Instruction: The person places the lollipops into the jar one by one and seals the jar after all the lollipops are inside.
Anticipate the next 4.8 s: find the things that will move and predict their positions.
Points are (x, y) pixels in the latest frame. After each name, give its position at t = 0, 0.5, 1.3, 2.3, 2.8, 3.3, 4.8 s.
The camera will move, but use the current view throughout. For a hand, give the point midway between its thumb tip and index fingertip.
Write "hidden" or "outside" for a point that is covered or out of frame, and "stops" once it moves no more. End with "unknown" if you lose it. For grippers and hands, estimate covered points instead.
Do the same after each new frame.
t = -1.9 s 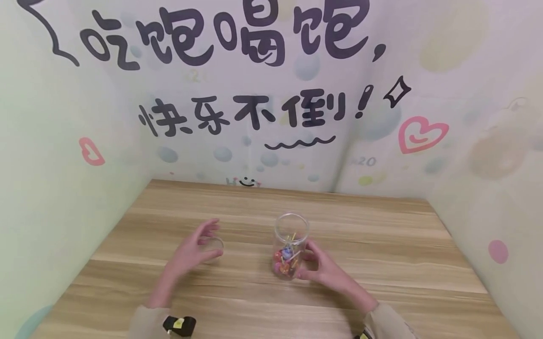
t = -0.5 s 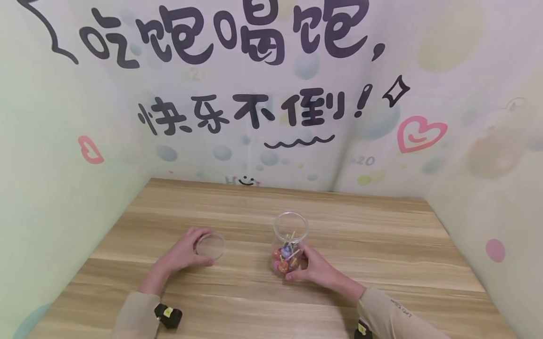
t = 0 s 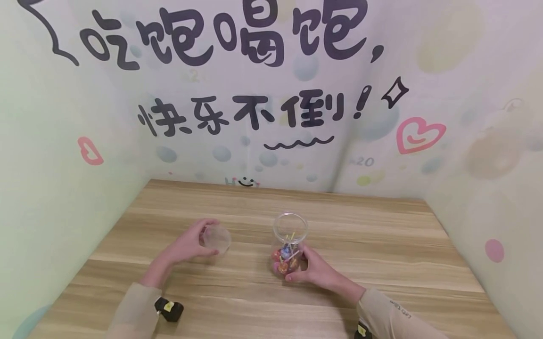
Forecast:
clear round plastic jar lid: (216, 239) (231, 229) (262, 211) (290, 226) stops
left hand: (219, 237) (235, 225) (268, 215) (293, 225) (293, 226) (292, 226) (284, 223)

